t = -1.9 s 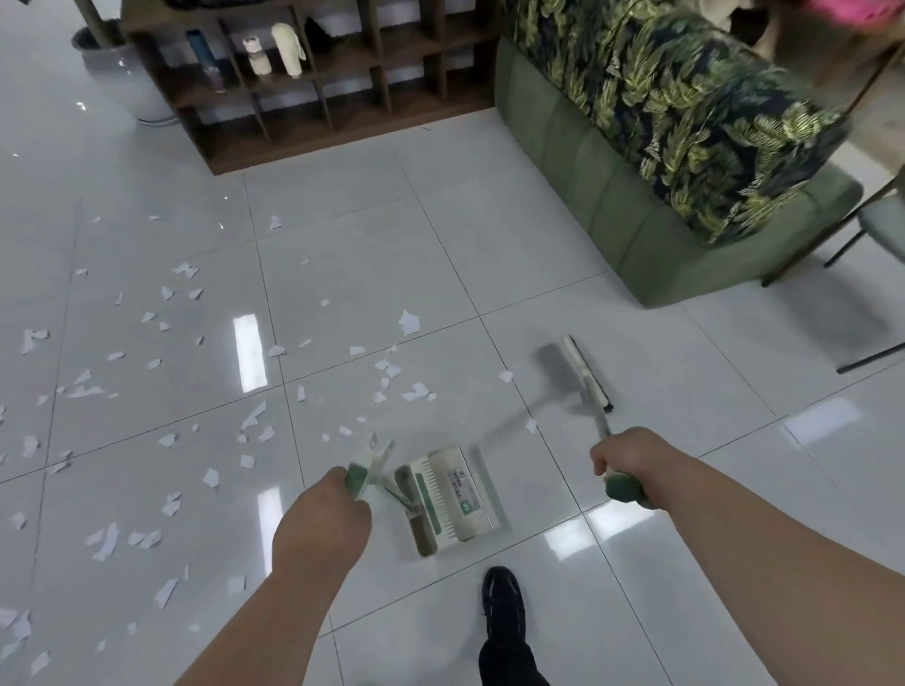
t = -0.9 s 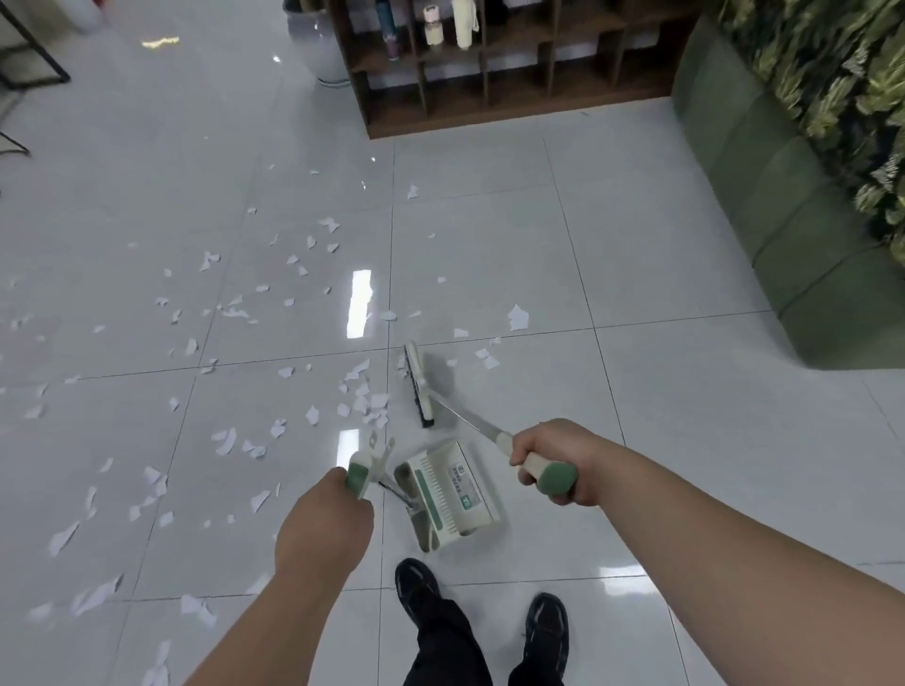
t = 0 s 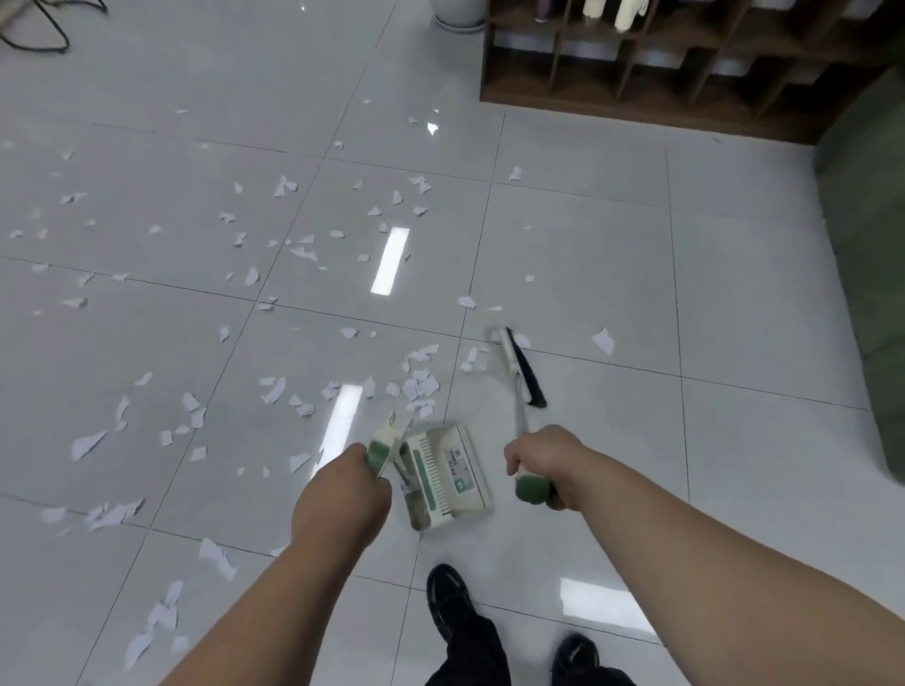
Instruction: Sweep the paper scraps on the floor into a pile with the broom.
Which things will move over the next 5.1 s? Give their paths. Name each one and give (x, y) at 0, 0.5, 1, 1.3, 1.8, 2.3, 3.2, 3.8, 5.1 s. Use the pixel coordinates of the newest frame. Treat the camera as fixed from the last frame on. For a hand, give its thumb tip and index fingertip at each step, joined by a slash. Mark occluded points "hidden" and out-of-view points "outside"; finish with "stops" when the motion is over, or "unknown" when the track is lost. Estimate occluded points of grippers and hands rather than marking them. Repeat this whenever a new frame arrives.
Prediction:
broom with green-tipped handle: (519, 392) (370, 373) (571, 294) (694, 267) (627, 231) (512, 208) (417, 187) (374, 142) (412, 54)
white and green long-handled dustpan: (436, 477) (369, 495) (462, 395) (538, 347) (568, 309) (516, 285) (390, 256) (358, 227) (441, 110)
white paper scraps: (416, 385) (308, 388) (279, 395) stops
left hand: (364, 481)/(366, 480) (292, 506)/(295, 510) (399, 400)/(404, 400) (465, 348)/(474, 345) (490, 310)/(498, 309) (444, 292)/(452, 290) (330, 264)/(333, 263) (307, 241)/(311, 237) (386, 117)/(388, 116)
right hand: (516, 475)/(516, 464) (416, 416)/(415, 404) (604, 357)/(600, 351) (699, 331)/(697, 328) (615, 283)/(609, 279) (569, 241)/(560, 241) (459, 235)/(457, 234) (430, 184)/(425, 192) (434, 71)/(430, 83)

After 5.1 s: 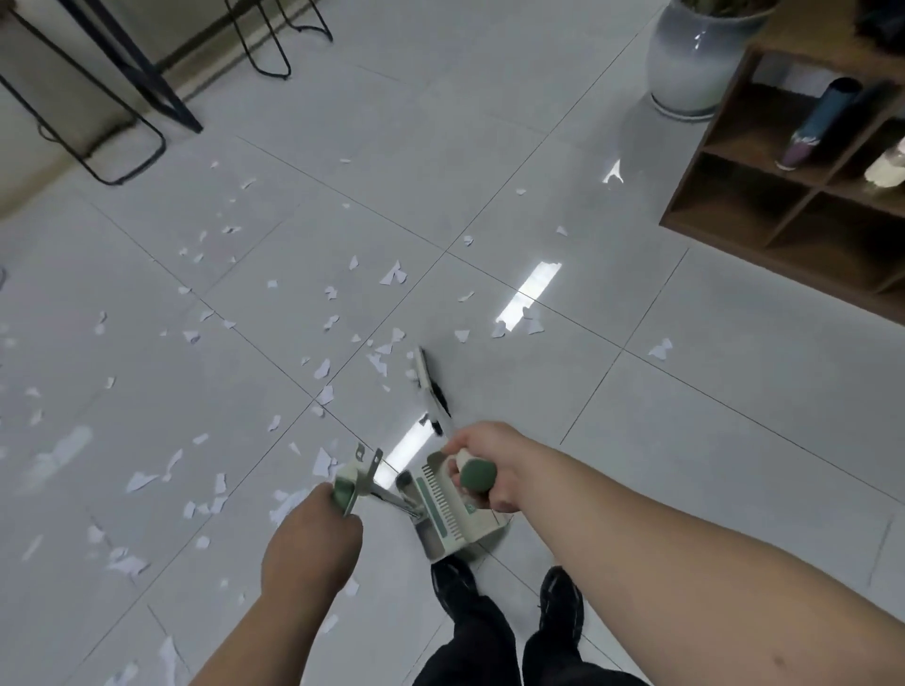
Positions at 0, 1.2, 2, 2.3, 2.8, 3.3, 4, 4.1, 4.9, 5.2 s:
broom with green-tipped handle: (434, 405) (326, 381) (438, 323) (632, 286) (699, 279) (586, 221) (425, 219) (381, 223) (351, 146) (478, 70)
white and green long-handled dustpan: (443, 506) (292, 469) (357, 419) (487, 370) (607, 333) (551, 313) (381, 282) (358, 284) (340, 222) (430, 145)
left hand: (333, 530)/(339, 524) (226, 486)/(223, 488) (304, 422)/(306, 420) (412, 361)/(421, 360) (513, 321)/(520, 319) (465, 309)/(469, 307) (313, 297)/(318, 296) (294, 301)/(300, 300) (295, 234)/(299, 233) (374, 156)/(380, 153)
right hand: (446, 458)/(448, 450) (354, 445)/(353, 441) (474, 386)/(473, 379) (651, 356)/(648, 351) (687, 347)/(677, 340) (644, 293)/(635, 292) (436, 268)/(433, 270) (393, 269)/(394, 275) (397, 170)/(397, 176) (515, 100)/(512, 104)

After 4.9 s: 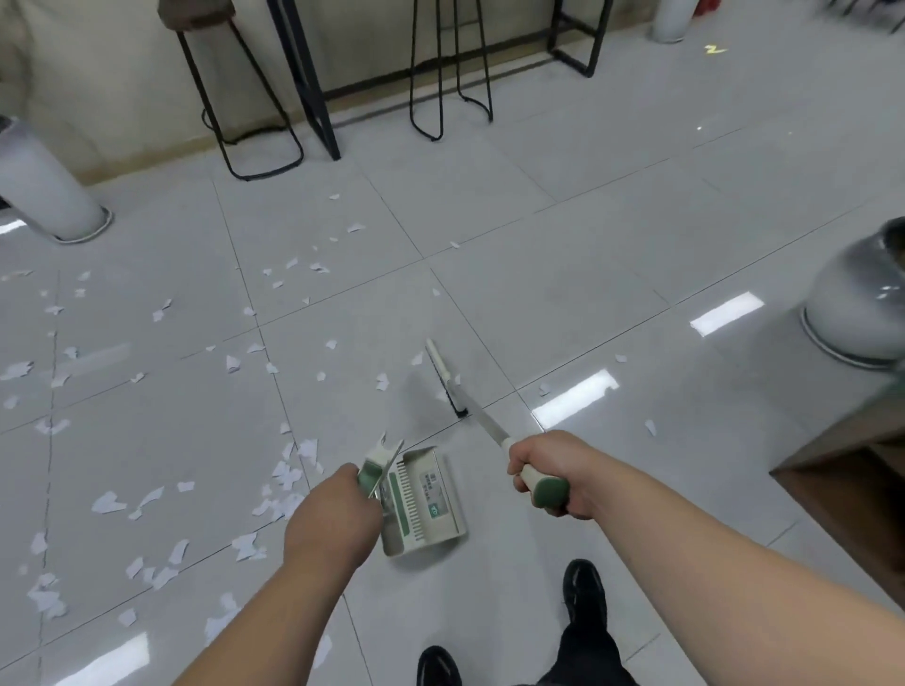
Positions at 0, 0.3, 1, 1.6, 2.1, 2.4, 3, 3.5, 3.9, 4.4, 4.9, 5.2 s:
broom with green-tipped handle: (470, 405) (666, 362) (734, 350) (570, 330) (668, 278) (645, 290) (378, 311) (311, 323) (288, 383) (182, 473) (128, 601) (179, 599)
white and green long-handled dustpan: (416, 501) (569, 437) (662, 419) (584, 395) (590, 357) (569, 345) (382, 376) (291, 433) (281, 497) (264, 551) (258, 620) (286, 599)
white paper scraps: (247, 549) (247, 549) (247, 549) (247, 549) (247, 549) (247, 549) (247, 549) (247, 549) (247, 549) (163, 609) (150, 584) (150, 584)
left hand: (353, 500)/(359, 501) (493, 428)/(503, 426) (580, 400)/(583, 399) (518, 411)/(529, 406) (529, 365)/(532, 364) (492, 349)/(498, 347) (326, 402)/(330, 397) (235, 478)/(238, 472) (206, 561)/(210, 554) (196, 653)/(199, 643) outside outside
right hand: (515, 474)/(512, 469) (706, 434)/(696, 427) (723, 409)/(714, 406) (632, 373)/(624, 374) (692, 335)/(689, 332) (659, 333)/(655, 329) (404, 345)/(400, 345) (355, 353)/(352, 353) (307, 434)/(302, 430) (251, 458)/(249, 458) (223, 504)/(216, 514) (227, 495)/(230, 510)

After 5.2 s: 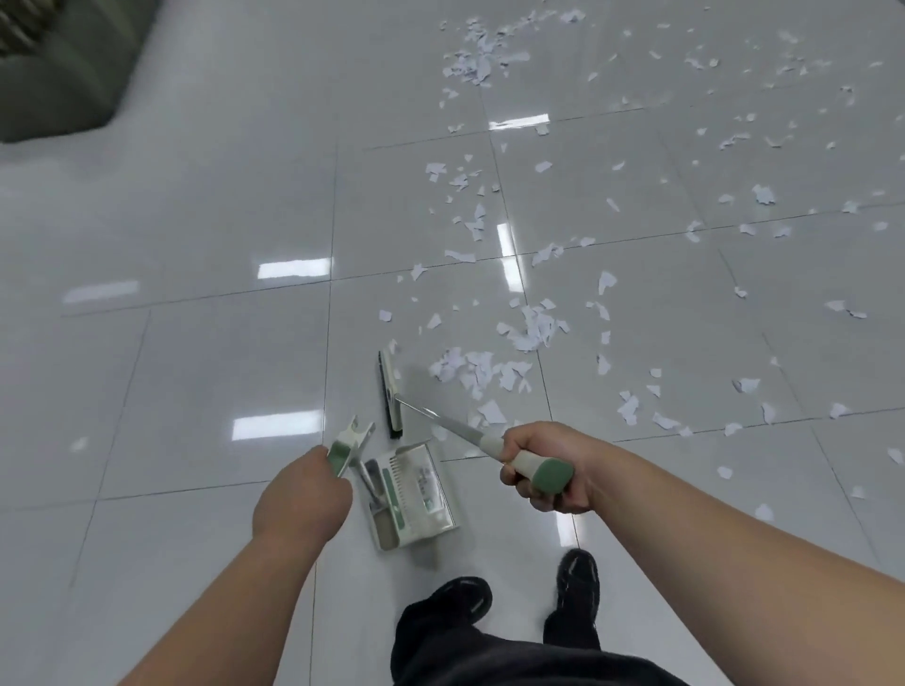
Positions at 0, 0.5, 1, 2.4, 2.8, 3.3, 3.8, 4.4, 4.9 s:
broom with green-tipped handle: (431, 416) (556, 449) (609, 381) (494, 300) (376, 260) (375, 212) (474, 159) (577, 141) (476, 156)
white and green long-handled dustpan: (403, 495) (449, 563) (509, 488) (337, 383) (348, 347) (372, 272) (432, 213) (460, 187) (413, 199)
white paper scraps: (482, 369) (515, 377) (589, 337) (539, 297) (622, 345) (622, 345) (622, 345) (590, 135) (538, 143)
left hand: (321, 483)/(328, 484) (354, 543)/(362, 541) (403, 478)/(410, 476) (260, 370)/(264, 370) (268, 335)/(272, 335) (305, 278)/(310, 279) (366, 199)/(369, 201) (403, 159)/(410, 162) (372, 156)/(375, 158)
right hand: (506, 463)/(497, 456) (644, 462)/(643, 465) (650, 429)/(647, 422) (484, 336)/(491, 332) (404, 295)/(408, 294) (405, 228)/(407, 231) (495, 179)/(494, 185) (575, 170)/(578, 171) (499, 175)/(506, 194)

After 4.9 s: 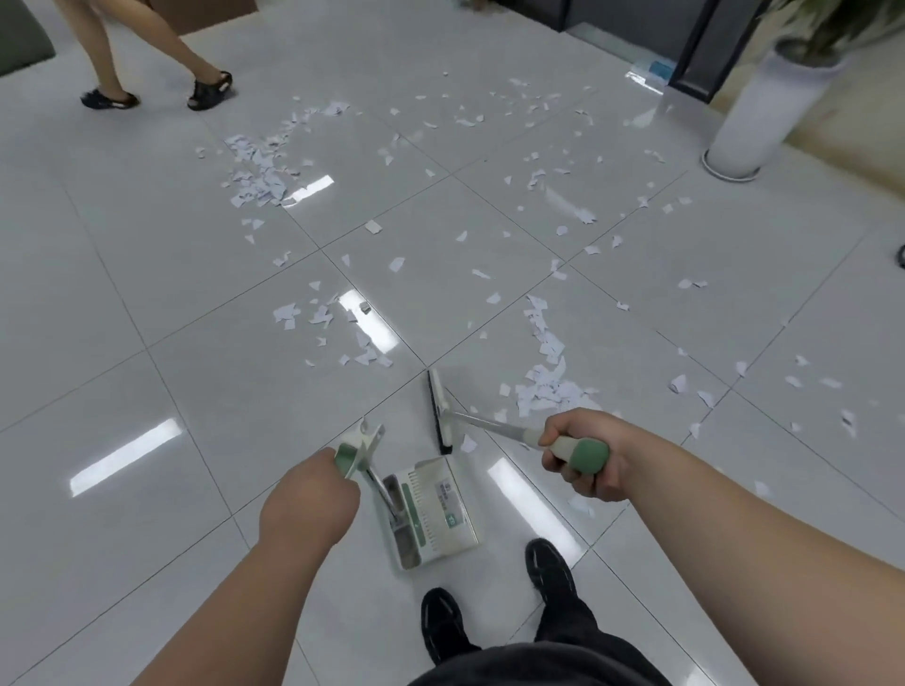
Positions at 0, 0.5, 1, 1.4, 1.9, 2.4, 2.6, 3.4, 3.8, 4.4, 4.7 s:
broom with green-tipped handle: (478, 421) (562, 433) (698, 458) (654, 515) (524, 375) (678, 395) (799, 412) (885, 428) (714, 327) (613, 380) (502, 352)
white and green long-handled dustpan: (423, 512) (406, 527) (478, 489) (479, 510) (457, 476) (538, 443) (612, 439) (723, 436) (637, 396) (454, 355) (397, 358)
white paper scraps: (552, 382) (561, 408) (585, 404) (585, 404) (541, 336) (522, 325) (522, 325) (522, 325) (590, 307) (512, 297) (512, 297)
left hand: (330, 485)/(336, 483) (354, 475)/(355, 480) (417, 442)/(422, 444) (410, 446)/(415, 447) (385, 443)/(387, 443) (485, 406)/(487, 407) (553, 391)/(557, 392) (643, 371)/(647, 374) (554, 346)/(560, 347) (395, 313)/(397, 314) (334, 321)/(334, 322)
right hand: (544, 453)/(538, 448) (605, 478)/(607, 464) (698, 531)/(700, 523) (614, 530)/(614, 528) (531, 420)/(536, 418) (694, 453)/(692, 444) (787, 467)/(781, 459) (827, 473)/(829, 468) (730, 380)/(729, 375) (553, 409)/(557, 404) (439, 356)/(443, 347)

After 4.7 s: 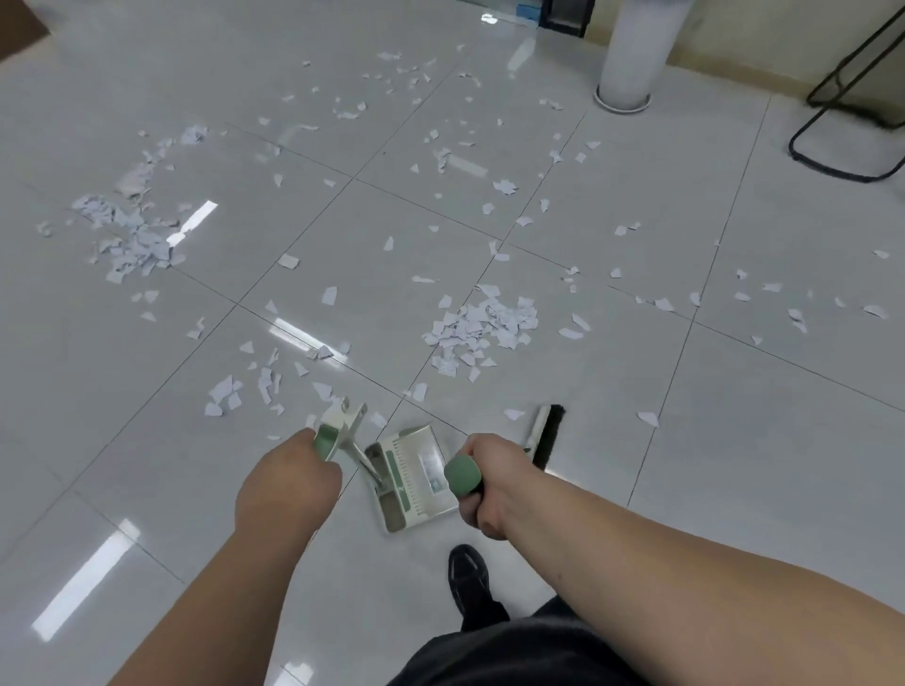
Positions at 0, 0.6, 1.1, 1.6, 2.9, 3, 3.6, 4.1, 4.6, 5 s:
broom with green-tipped handle: (534, 441) (433, 353) (660, 343) (728, 327) outside outside outside outside (854, 137) outside
white and green long-handled dustpan: (407, 478) (385, 482) (507, 402) (622, 360) (877, 287) (895, 284) (881, 248) (840, 201) (783, 191) (883, 191)
white paper scraps: (479, 328) (469, 316) (457, 298) stops
left hand: (314, 464)/(315, 465) (297, 475)/(301, 476) (443, 374)/(445, 375) (529, 322)/(532, 322) (794, 233)/(800, 236) (816, 227)/(820, 230) (829, 219)/(830, 218) (796, 179)/(797, 179) (753, 154)/(753, 159) (852, 152)/(855, 153)
right hand: (462, 469)/(463, 457) (445, 419)/(445, 410) (633, 411)/(631, 409) (678, 363)/(680, 354) outside outside outside (893, 272)/(891, 273) (900, 176)/(882, 184) outside

